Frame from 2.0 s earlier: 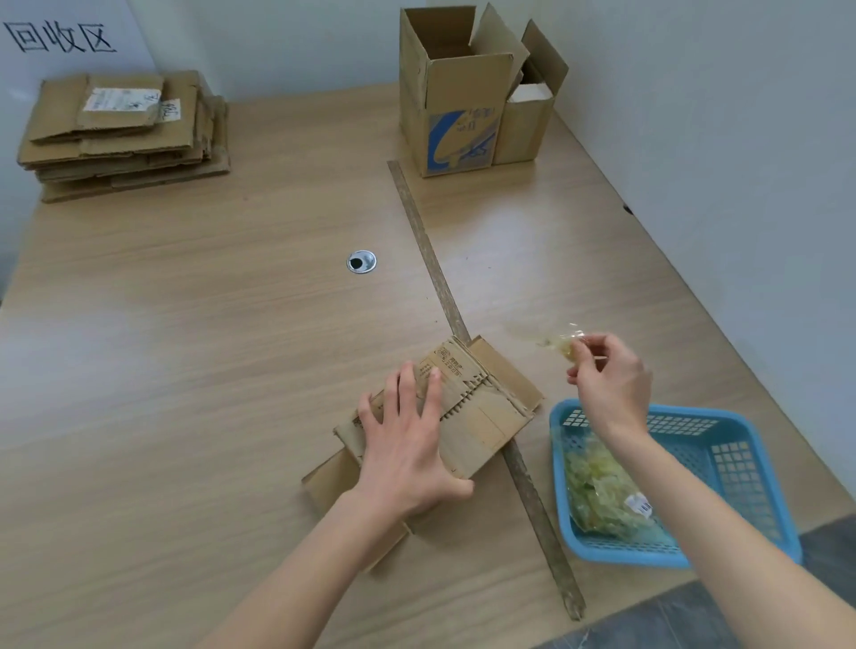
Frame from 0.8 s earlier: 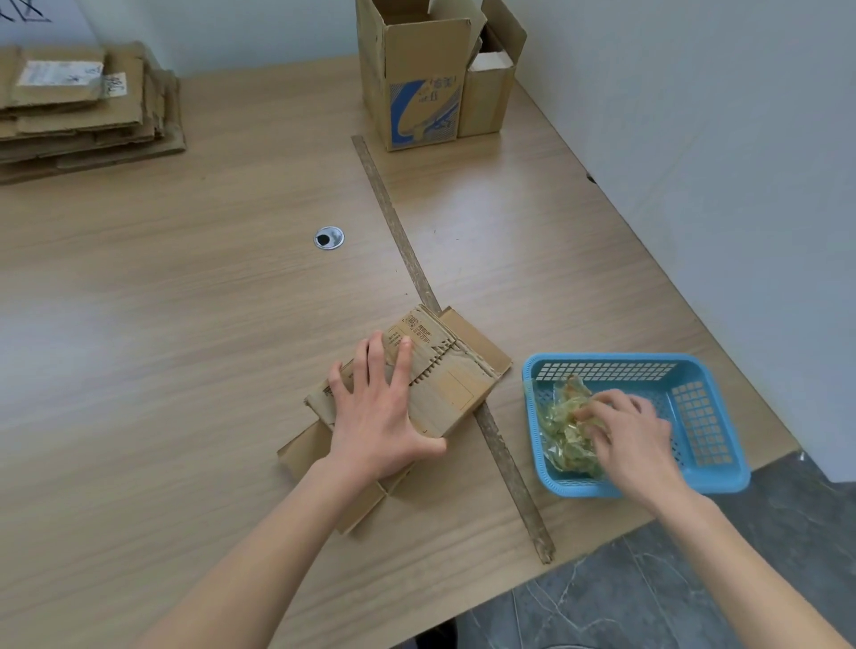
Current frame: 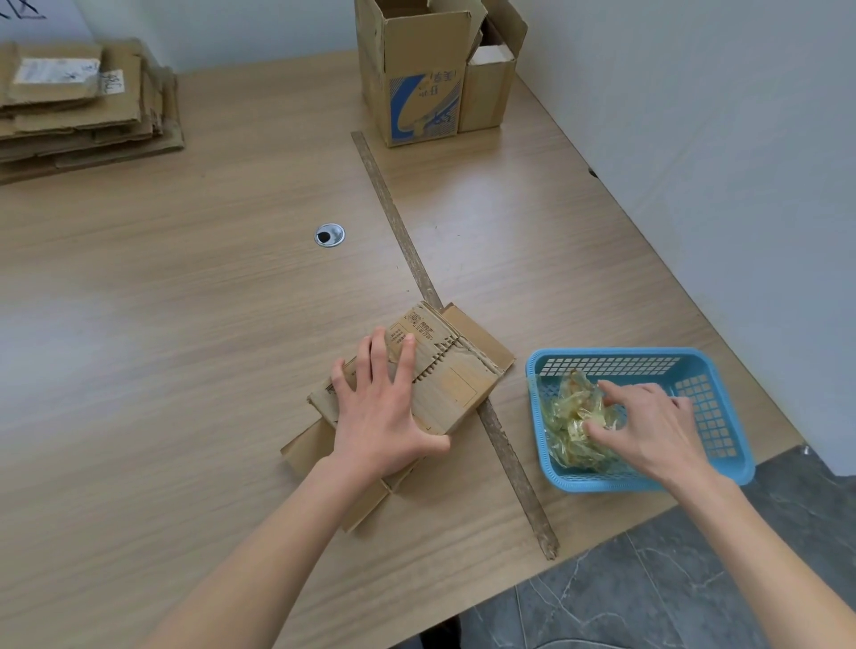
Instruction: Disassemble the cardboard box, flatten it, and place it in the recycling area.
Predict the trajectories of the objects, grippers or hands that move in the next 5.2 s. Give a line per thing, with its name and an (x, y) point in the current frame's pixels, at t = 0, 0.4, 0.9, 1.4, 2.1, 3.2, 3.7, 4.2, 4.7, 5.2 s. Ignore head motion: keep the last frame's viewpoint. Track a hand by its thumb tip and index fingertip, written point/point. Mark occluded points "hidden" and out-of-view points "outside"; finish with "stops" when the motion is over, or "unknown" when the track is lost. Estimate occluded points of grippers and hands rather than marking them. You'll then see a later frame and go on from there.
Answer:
small SF Express cardboard box: (408, 392) (408, 393) (408, 394) (408, 393) (398, 424) (367, 352) (334, 346) (321, 377) stops
blue plastic basket: (639, 419) (639, 419) (642, 408) (613, 397) stops
left hand: (450, 437)/(408, 332) (450, 437)/(409, 332) (449, 437)/(409, 332) (461, 438)/(409, 332) (408, 410)/(366, 342) (275, 375)/(311, 341) (265, 432)/(301, 402) (299, 393)/(293, 377) (313, 381)/(293, 338) (312, 385)/(292, 338)
right hand: (584, 418)/(600, 378) (585, 424)/(620, 376) (598, 400)/(601, 369) (493, 385)/(490, 351) (457, 398)/(483, 426) (443, 293)/(434, 297) (426, 302)/(439, 295) (372, 359)/(388, 318) (367, 357)/(371, 315) (366, 359)/(373, 316)

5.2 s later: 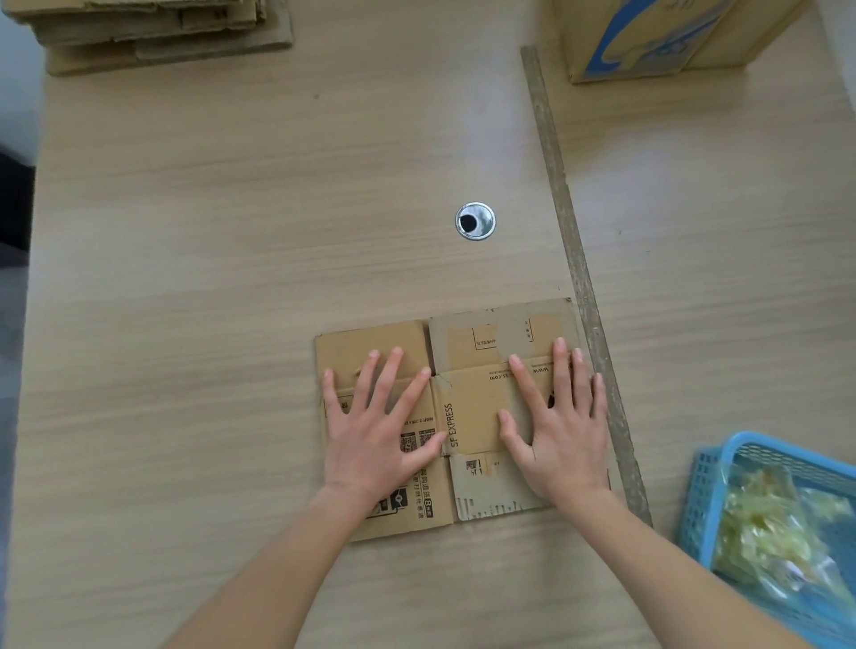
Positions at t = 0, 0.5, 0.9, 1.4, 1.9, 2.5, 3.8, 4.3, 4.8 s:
small SF Express cardboard box: (452, 418) (455, 420) (458, 447) (422, 447) hidden hidden outside outside outside
left hand: (439, 433)/(420, 366) (437, 429)/(410, 362) (403, 500)/(318, 430) (335, 562)/(168, 456) unknown
right hand: (507, 413)/(522, 357) (512, 411)/(536, 356) (535, 493)/(588, 416) (562, 493)/(618, 382) unknown

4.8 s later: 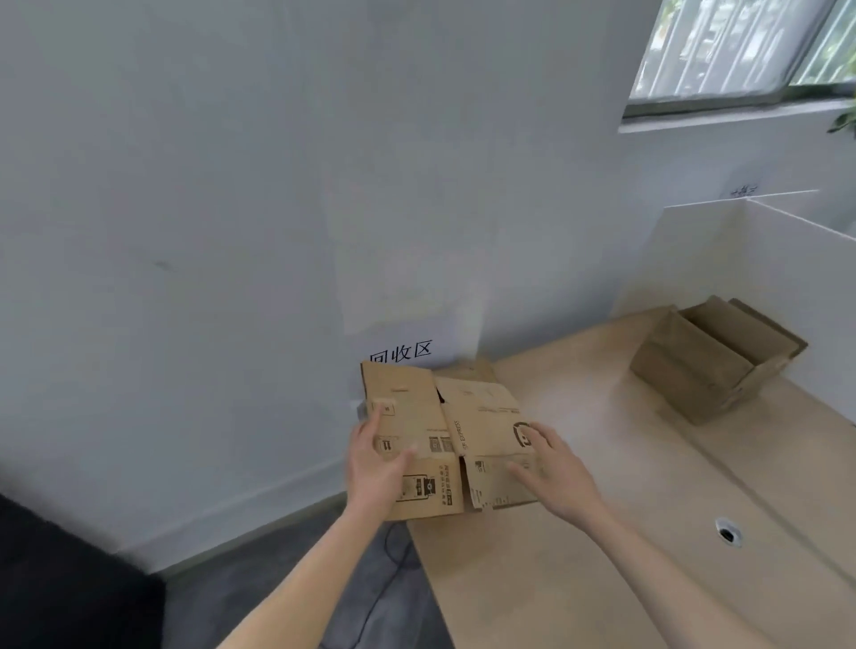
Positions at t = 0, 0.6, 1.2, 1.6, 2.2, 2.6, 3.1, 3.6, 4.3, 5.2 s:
small SF Express cardboard box: (448, 442) (452, 423) (450, 421) (451, 417) (443, 408) stops
left hand: (417, 443)/(383, 397) (423, 441)/(391, 409) (447, 447)/(425, 409) (443, 442)/(424, 405) (482, 472)/(455, 411) outside/(689, 560) unknown
right hand: (509, 461)/(522, 427) (465, 425)/(477, 399) (462, 421)/(469, 392) (464, 415)/(471, 390) (542, 469)/(542, 418) outside unknown

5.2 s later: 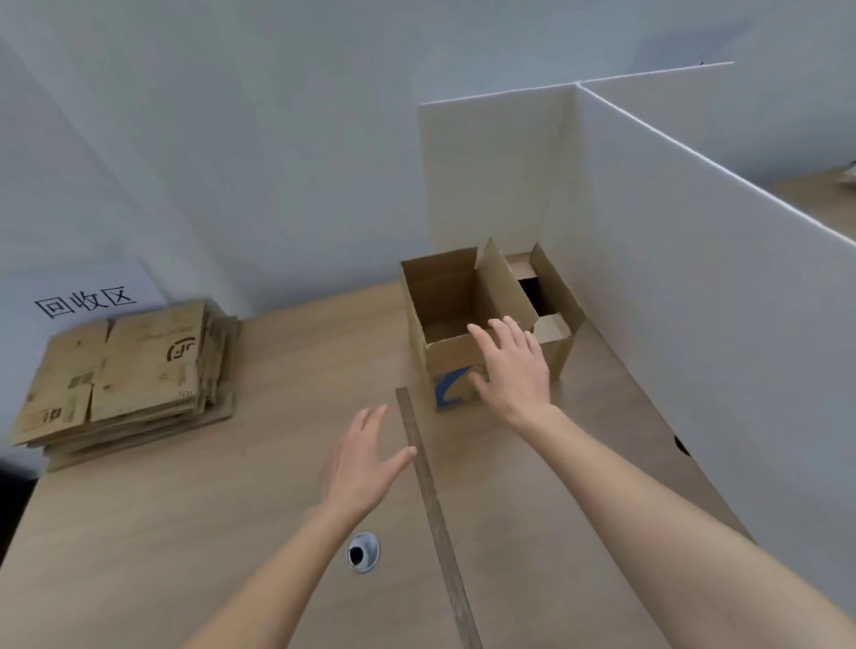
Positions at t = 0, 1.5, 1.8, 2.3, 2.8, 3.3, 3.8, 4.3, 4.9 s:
cardboard box with blue print: (457, 321) (495, 582) (500, 573) (481, 533) (430, 621) outside outside outside outside
left hand: (412, 444)/(381, 401) outside/(373, 639) outside/(391, 640) outside/(340, 576) outside outside outside outside outside
right hand: (473, 370)/(474, 323) outside outside outside/(607, 643) outside outside outside outside outside

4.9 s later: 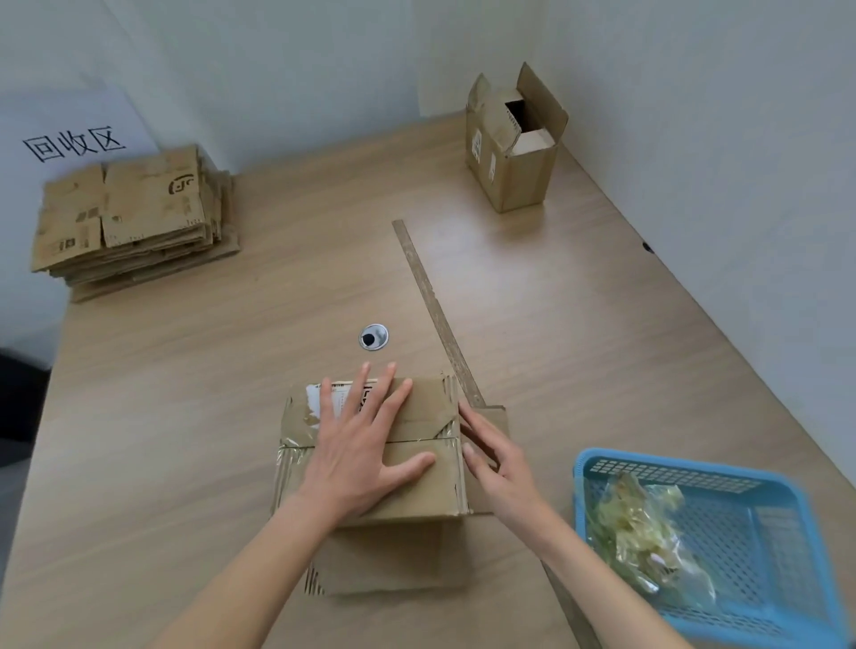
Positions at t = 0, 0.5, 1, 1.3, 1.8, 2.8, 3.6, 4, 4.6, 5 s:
left hand: (433, 453)/(407, 380) (457, 473)/(416, 380) (472, 470)/(431, 380) (472, 470)/(433, 381) (473, 470)/(429, 384) (471, 467)/(429, 382) stops
right hand: (465, 447)/(460, 404) (460, 459)/(460, 415) (462, 450)/(461, 421) (469, 458)/(462, 431) (463, 451)/(462, 447) (464, 458)/(468, 419) (458, 445)/(453, 433) stops

